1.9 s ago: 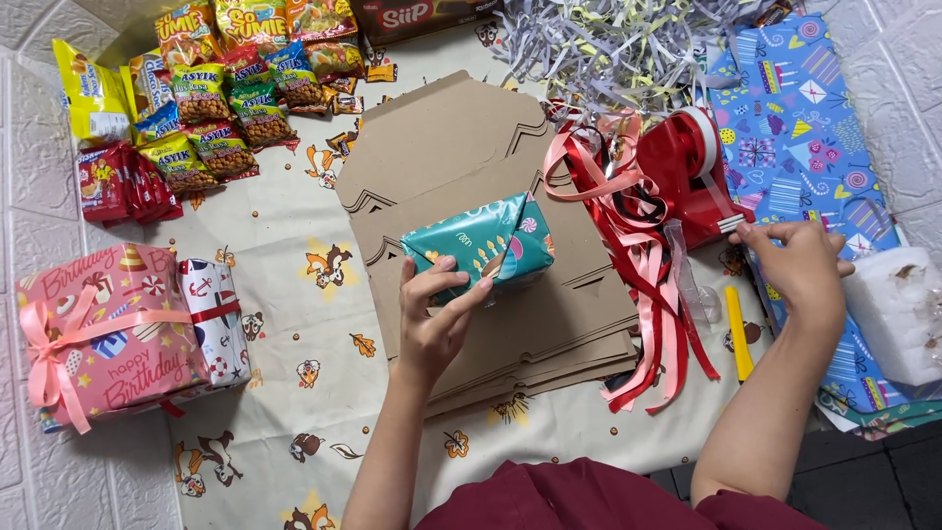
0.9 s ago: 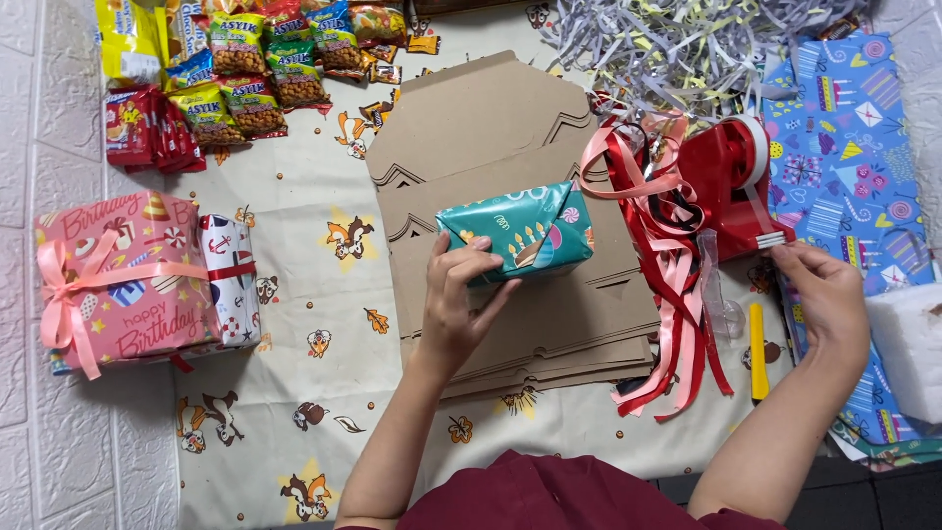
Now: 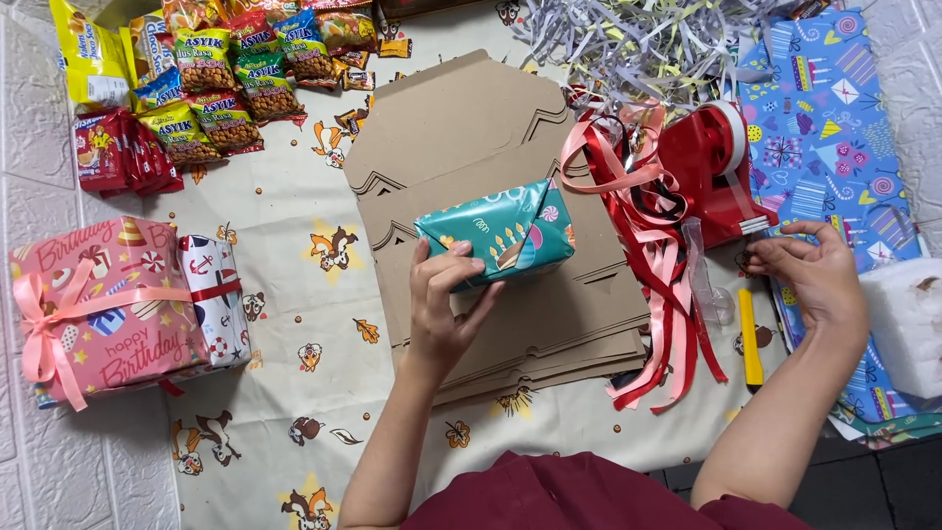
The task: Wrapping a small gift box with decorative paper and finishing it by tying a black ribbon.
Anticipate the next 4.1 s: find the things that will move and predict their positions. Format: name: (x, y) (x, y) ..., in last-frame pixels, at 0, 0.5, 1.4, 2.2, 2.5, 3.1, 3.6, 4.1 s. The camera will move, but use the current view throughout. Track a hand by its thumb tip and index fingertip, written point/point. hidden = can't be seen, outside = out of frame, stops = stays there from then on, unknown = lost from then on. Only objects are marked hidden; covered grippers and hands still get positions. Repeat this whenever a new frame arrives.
teal birthday-wrapped gift box: (496, 236) (495, 234) (493, 236) (488, 252) (491, 266) (474, 232) (480, 232) (479, 217)
piece of clear tape: (749, 247) (760, 243) (496, 269) hidden hidden hidden hidden hidden
left hand: (495, 283)/(476, 270) (497, 282)/(475, 268) (492, 283)/(476, 269) (389, 291)/(386, 250) (393, 297)/(422, 254) (423, 277)/(409, 248) (454, 269)/(412, 225) (460, 248)/(413, 211)
right hand: (762, 243)/(788, 228) (780, 239)/(788, 236) (579, 282)/(495, 270) (551, 291)/(565, 211) (591, 305)/(579, 226) (539, 263)/(539, 204) (530, 260)/(550, 197) (513, 255)/(538, 187)

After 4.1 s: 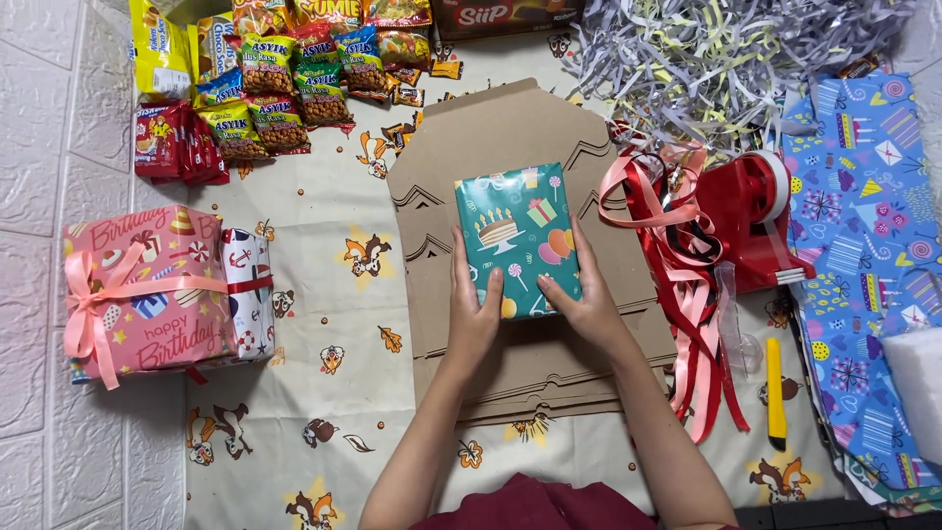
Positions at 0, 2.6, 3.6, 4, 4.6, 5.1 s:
teal birthday-wrapped gift box: (518, 241) (525, 264) (516, 246) (525, 329) (527, 359) (527, 359)
black ribbon: hidden (665, 203) (554, 230) (553, 240) (520, 279) (504, 264)
left hand: (496, 270)/(452, 229) (352, 240)/(358, 235) (460, 253)/(458, 258) (447, 220)/(451, 219) (467, 260)/(465, 261) (414, 263)/(428, 267)
right hand: (546, 282)/(577, 218) (872, 187)/(889, 184) (539, 332)/(532, 279) (560, 404)/(535, 366) (528, 248)/(506, 270) (553, 263)/(543, 285)

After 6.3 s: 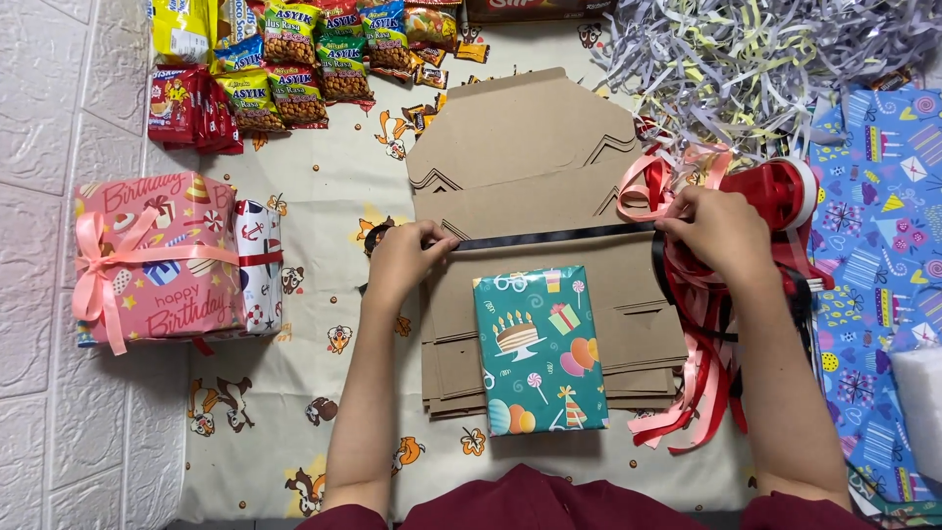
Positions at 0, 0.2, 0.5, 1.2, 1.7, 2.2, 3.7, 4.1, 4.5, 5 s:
teal birthday-wrapped gift box: (539, 350) (539, 350) (539, 350) (539, 350) (542, 353) (580, 296) (556, 268) stops
black ribbon: (552, 236) (549, 236) (545, 225) (546, 234) (557, 233) (500, 252) (627, 257) (626, 260) (626, 265) (647, 272)
left hand: (453, 238)/(451, 249) (451, 245)/(447, 248) (435, 233)/(437, 228) (451, 251)/(458, 241) (472, 266)/(501, 243) (474, 277)/(493, 261) (342, 221)/(350, 228) (299, 218)/(307, 244) (366, 204)/(362, 195) (400, 228)/(394, 159)
right hand: (659, 223)/(672, 225) (652, 224)/(655, 225) (666, 226)/(660, 218) (644, 249)/(626, 244) (562, 376)/(584, 322) (606, 326)/(615, 283) (778, 255)/(770, 252) (808, 215)/(810, 213) (853, 209)/(851, 178) outside

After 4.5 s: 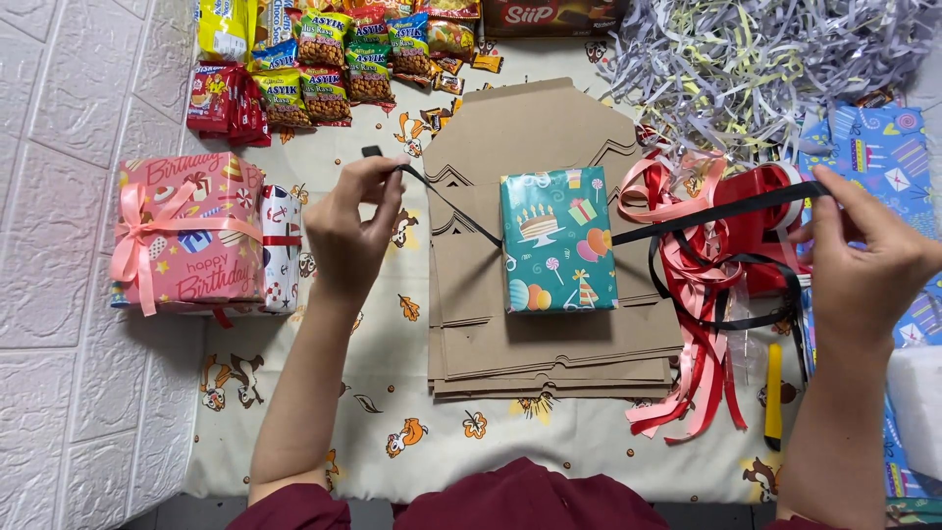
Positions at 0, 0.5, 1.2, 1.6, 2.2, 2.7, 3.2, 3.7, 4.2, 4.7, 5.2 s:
black ribbon: (626, 237) (644, 231) (630, 158) (640, 124) (566, 132) (611, 174) (611, 238) (558, 211) (563, 231) stops
left hand: (394, 173)/(392, 162) (426, 186)/(422, 132) (607, 119)/(587, 46) (651, 153)/(630, 104) (588, 65)/(626, 89) (589, 140)/(605, 142) (614, 187)/(636, 184) (475, 207)/(512, 236) (459, 244)/(485, 258) (523, 244)/(516, 251) (548, 269)/(542, 272)
right hand: (833, 195)/(829, 166) (920, 172)/(937, 113) (628, 124)/(635, 114) (645, 49)/(647, 50) (627, 159)/(605, 108) (580, 175)/(583, 130) (618, 182)/(583, 170) (696, 158)/(697, 131) (700, 150)/(697, 140) (599, 222)/(599, 206) (573, 197)/(582, 203)

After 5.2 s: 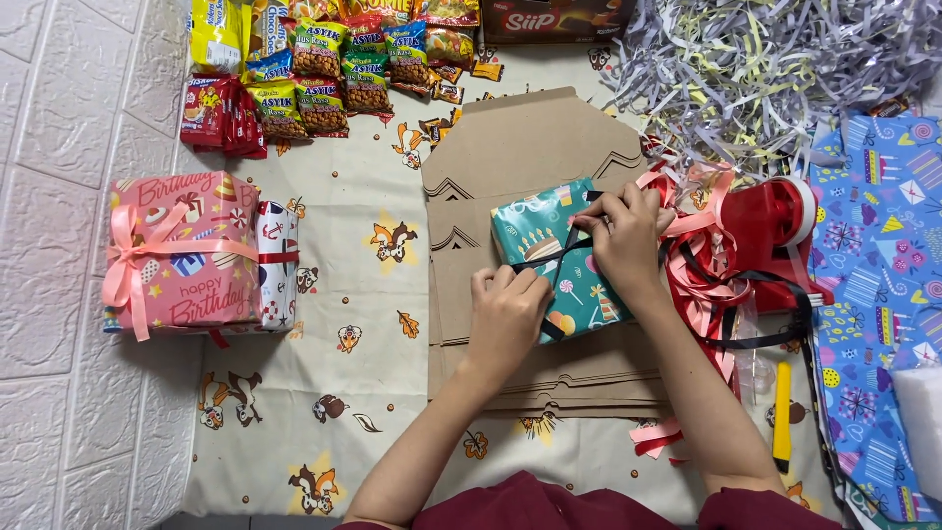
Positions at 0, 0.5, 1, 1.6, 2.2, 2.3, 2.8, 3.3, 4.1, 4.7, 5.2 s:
teal birthday-wrapped gift box: (564, 262) (550, 272) stops
left hand: (548, 291)/(542, 294) (538, 307)/(525, 304) (513, 325)/(502, 298) (530, 329)/(530, 319) (535, 228)/(540, 218) (533, 227)/(538, 217) (535, 232)/(543, 216) (534, 235)/(544, 218) (530, 234)/(537, 216) (546, 240)/(568, 227) (549, 242)/(558, 259)
right hand: (574, 215)/(583, 221) (570, 232)/(582, 240) (569, 234)/(582, 243) (567, 237)/(582, 245) (568, 237)/(578, 241) (572, 242)/(578, 245) (580, 259)/(578, 257) (579, 276)/(577, 275) (570, 278)/(575, 264) (557, 251)/(557, 234) (543, 230)/(545, 223)

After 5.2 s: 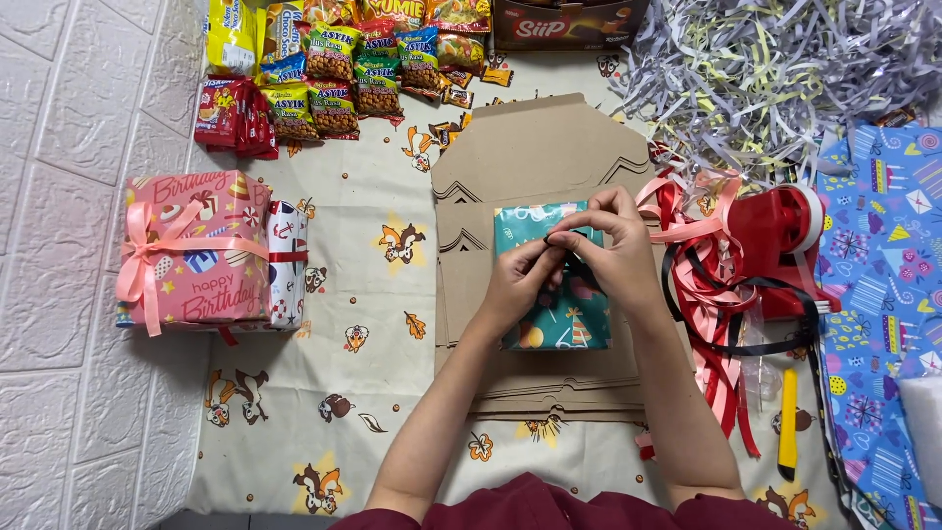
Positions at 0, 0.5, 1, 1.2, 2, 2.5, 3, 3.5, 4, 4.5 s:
left hand: (559, 245)/(568, 262) (546, 239)/(565, 232) (551, 241)/(567, 236) (556, 245)/(555, 236) (553, 242)/(546, 240) (551, 246)/(547, 243) (560, 248)/(544, 251) (564, 243)/(549, 250) (555, 242)/(543, 250) (549, 243)/(533, 251)
right hand: (554, 233)/(556, 226) (565, 252)/(574, 217) (576, 235)/(571, 239) (580, 233)/(575, 243) (561, 263)/(559, 250) (560, 254)/(563, 249) (566, 251)/(577, 260) (569, 246)/(578, 266) (561, 254)/(569, 254) (568, 232)/(575, 224)

